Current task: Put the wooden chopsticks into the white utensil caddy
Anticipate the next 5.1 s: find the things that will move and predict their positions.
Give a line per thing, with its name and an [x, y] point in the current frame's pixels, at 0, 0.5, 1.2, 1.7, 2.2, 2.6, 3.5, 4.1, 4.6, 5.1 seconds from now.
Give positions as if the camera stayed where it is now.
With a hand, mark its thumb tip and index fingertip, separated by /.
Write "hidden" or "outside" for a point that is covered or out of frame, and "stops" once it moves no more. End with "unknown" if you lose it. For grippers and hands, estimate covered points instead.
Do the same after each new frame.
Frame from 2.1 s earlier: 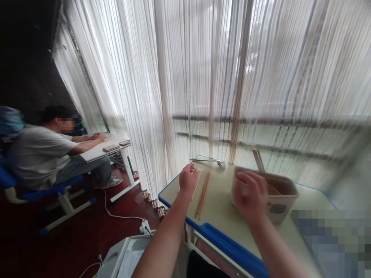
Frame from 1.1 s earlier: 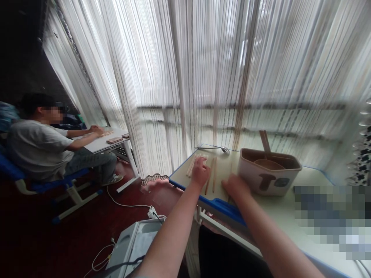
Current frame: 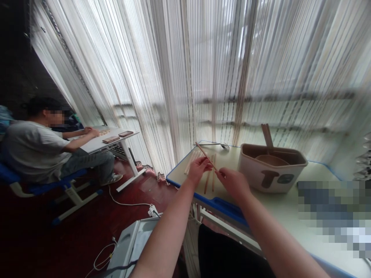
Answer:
brown wooden chopstick: [209, 161] [225, 143] [281, 107] [283, 110] [275, 121] [275, 127] [277, 133] stops
left hand: [209, 160]/[209, 158] [227, 147]/[225, 145] [283, 110]/[280, 108] [286, 112]/[285, 110] [277, 115]/[274, 116] [278, 124]/[274, 125] [279, 127]/[274, 123] [281, 123]/[277, 121] [285, 129]/[279, 127] [284, 128]/[280, 127]
right hand: [217, 172]/[221, 177] [230, 166]/[227, 165] [284, 134]/[279, 133] [283, 137]/[279, 136] [281, 145]/[278, 143] [277, 142]/[277, 134] [282, 146]/[277, 144] [283, 144]/[276, 141] [282, 144]/[275, 140] [281, 144]/[273, 140]

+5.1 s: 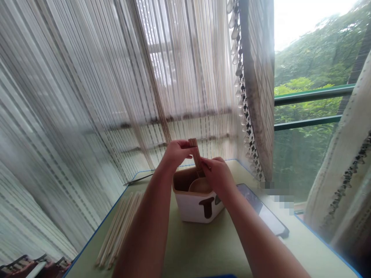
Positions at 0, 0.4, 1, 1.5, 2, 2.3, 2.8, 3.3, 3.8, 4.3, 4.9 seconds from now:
brown wooden chopstick: hidden hidden [129, 252] [140, 234] [147, 216] [141, 211] [139, 199] [191, 128] [201, 126] [194, 128] [198, 138]
left hand: [199, 148]/[197, 146] [201, 150]/[198, 148] [131, 152]/[128, 152] [132, 204]/[133, 198] [138, 203]/[135, 199] [145, 203]/[143, 201] [142, 191]/[143, 183] [194, 133]/[193, 130] [202, 131]/[201, 127] [194, 131]/[193, 127] [197, 140]/[197, 138]
right hand: [203, 163]/[197, 160] [203, 164]/[199, 161] [178, 199]/[168, 189] [145, 243]/[149, 247] [162, 224]/[160, 214] [157, 227]/[154, 220] [153, 218]/[162, 220] [212, 159]/[208, 159] [210, 158]/[206, 159] [209, 161]/[206, 163] [207, 164]/[203, 161]

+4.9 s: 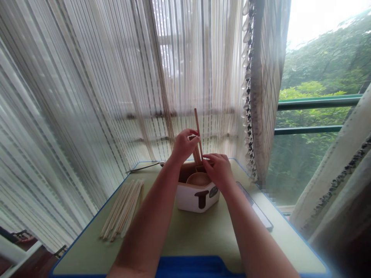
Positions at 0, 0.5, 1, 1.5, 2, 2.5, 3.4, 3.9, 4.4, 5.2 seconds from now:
brown wooden chopstick: [199, 135] [196, 150] [196, 151] stops
brown wooden chopstick: hidden hidden hidden hidden hidden hidden [158, 194] [155, 189] [153, 179] [161, 141]
left hand: [198, 136]/[198, 135] [196, 136]/[195, 136] [197, 143]/[194, 139] [195, 144]/[194, 142] [185, 129]/[177, 124] [136, 172]/[139, 178] [137, 183]/[141, 185] [143, 184]/[141, 188] [139, 182]/[141, 179] [156, 148]/[155, 141]
right hand: [205, 159]/[202, 157] [202, 160]/[199, 160] [202, 161]/[199, 161] [203, 160]/[198, 160] [205, 157]/[204, 155] [147, 223]/[138, 220] [158, 215]/[154, 212] [158, 211]/[154, 206] [151, 213]/[150, 206] [181, 175]/[174, 168]

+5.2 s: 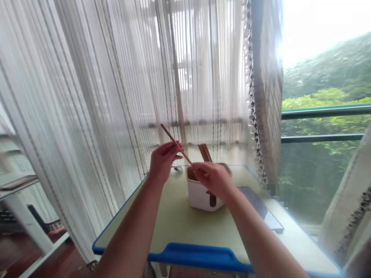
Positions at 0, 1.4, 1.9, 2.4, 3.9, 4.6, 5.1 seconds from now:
brown wooden chopstick: [177, 145] [211, 143] [211, 147] [212, 153] stops
left hand: [180, 147]/[179, 142] [211, 133]/[213, 135] [213, 139]/[212, 139] [211, 139]/[211, 141] [212, 140]/[209, 140] [152, 162]/[156, 166] [152, 186]/[148, 185]
right hand: [198, 170]/[193, 164] [217, 162]/[215, 161] [217, 162]/[215, 162] [217, 162]/[214, 162] [218, 162]/[216, 161] [170, 192]/[167, 190] [156, 202]/[156, 195]

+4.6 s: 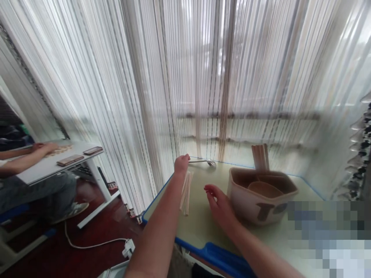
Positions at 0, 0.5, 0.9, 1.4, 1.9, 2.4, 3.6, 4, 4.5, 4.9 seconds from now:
pale bamboo chopstick: [189, 194] [189, 194] [193, 195] [197, 183] [196, 181] [196, 169] [234, 147] [227, 144] [223, 141] [223, 140]
left hand: [188, 155]/[190, 159] [186, 178]/[181, 175] [184, 178]/[182, 174] [190, 174]/[189, 177] [194, 171]/[194, 171] [193, 155]/[193, 152] [237, 135]/[231, 133] [212, 129]/[210, 128] stops
right hand: [210, 192]/[205, 188] [192, 196]/[191, 189] [190, 200]/[191, 198] [202, 193]/[199, 189] [200, 192]/[196, 188] [203, 186]/[199, 181] [241, 171]/[240, 173] [251, 168]/[250, 160] [246, 162]/[245, 157] [248, 162]/[246, 158]

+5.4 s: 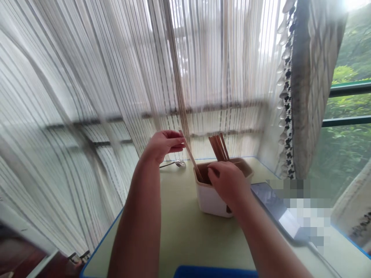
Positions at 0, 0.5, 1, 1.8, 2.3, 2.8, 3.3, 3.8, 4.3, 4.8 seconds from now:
pale bamboo chopstick: [192, 158] [199, 162] [200, 165] [198, 163] stops
left hand: [188, 139]/[183, 138] [202, 160]/[200, 157] [202, 154]/[199, 154] [197, 148]/[186, 150] [162, 183]/[160, 181] [158, 194]/[161, 193] [159, 190]/[161, 191] [154, 179]/[154, 177] [156, 179]/[156, 176] [150, 179]/[152, 177]
right hand: [211, 169]/[208, 170] [216, 165]/[211, 160] [215, 165]/[211, 163] [216, 166]/[212, 164] [190, 196]/[185, 187] [179, 194]/[172, 197] [181, 188]/[174, 194] [170, 207]/[168, 202] [173, 203]/[171, 205] [176, 204]/[178, 207]

